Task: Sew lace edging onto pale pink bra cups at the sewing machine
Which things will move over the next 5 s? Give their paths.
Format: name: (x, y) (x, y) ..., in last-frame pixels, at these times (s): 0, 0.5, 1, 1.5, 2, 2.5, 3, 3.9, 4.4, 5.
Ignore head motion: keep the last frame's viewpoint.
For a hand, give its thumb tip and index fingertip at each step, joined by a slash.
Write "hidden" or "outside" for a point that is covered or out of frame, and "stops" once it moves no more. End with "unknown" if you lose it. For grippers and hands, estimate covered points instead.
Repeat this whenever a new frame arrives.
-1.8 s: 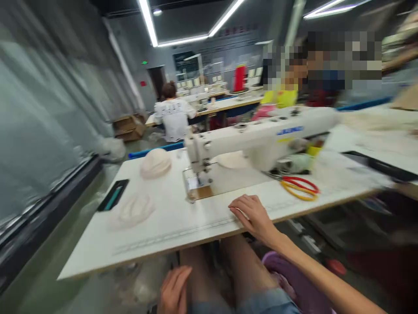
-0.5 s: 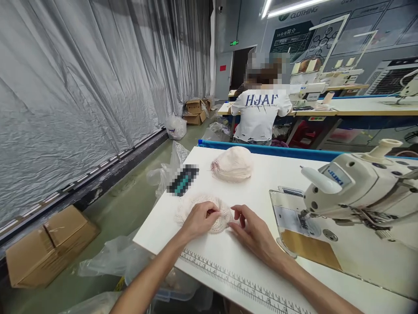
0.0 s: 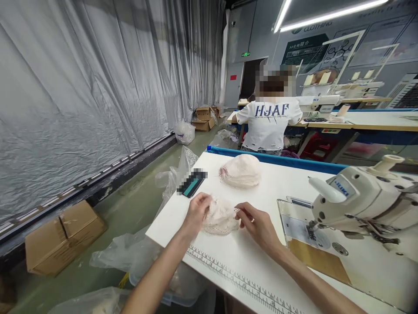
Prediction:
pale pink lace cup piece: (210, 212) (250, 237) (304, 272) (306, 260) (302, 259) stops
pale pink lace cup piece: (223, 221) outside outside outside outside stops

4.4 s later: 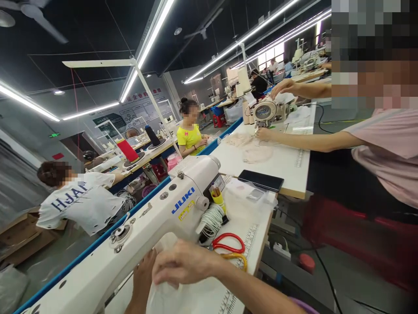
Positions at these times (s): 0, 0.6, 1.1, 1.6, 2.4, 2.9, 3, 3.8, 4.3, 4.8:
sheer mesh cup lining: (167, 281) outside outside outside outside outside outside outside stops
sheer mesh cup lining: hidden hidden hidden hidden hidden (161, 258) (161, 259) (179, 291) outside outside
right hand: (154, 283)/(156, 284) outside outside outside outside (162, 258)/(163, 251) (163, 254)/(164, 252) outside outside unknown

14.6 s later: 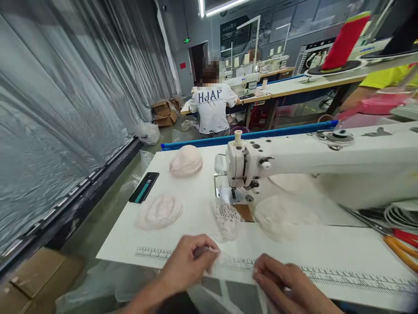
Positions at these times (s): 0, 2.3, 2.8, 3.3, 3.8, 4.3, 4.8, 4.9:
pale pink lace cup piece: (227, 218) hidden hidden (250, 224) (235, 211) (233, 211) (235, 207) (234, 206)
sheer mesh cup lining: (229, 286) hidden hidden (246, 234) (236, 225) (235, 226) (236, 222) (235, 220)

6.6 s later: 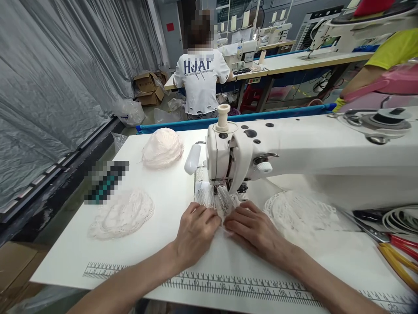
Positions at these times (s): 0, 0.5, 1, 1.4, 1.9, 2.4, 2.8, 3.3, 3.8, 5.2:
pale pink lace cup piece: (217, 203) (217, 206) (215, 205) (214, 201) (215, 197) (214, 193) (215, 192) (218, 193) (209, 243) outside
sheer mesh cup lining: (220, 211) (218, 213) (218, 210) (217, 208) (218, 200) (217, 198) (217, 197) (220, 196) (215, 256) outside
left hand: (210, 218)/(219, 222) (217, 223)/(221, 227) (218, 227)/(222, 228) (216, 209)/(218, 209) (210, 197)/(213, 200) (212, 204)/(215, 209) (211, 202)/(214, 205) (211, 202)/(209, 188) (211, 246)/(218, 235) outside
right hand: (229, 226)/(227, 229) (230, 231)/(228, 238) (228, 252)/(224, 235) (218, 218)/(217, 199) (220, 208)/(219, 198) (226, 219)/(223, 204) (225, 215)/(222, 201) (224, 206)/(225, 200) (215, 222)/(218, 216) outside

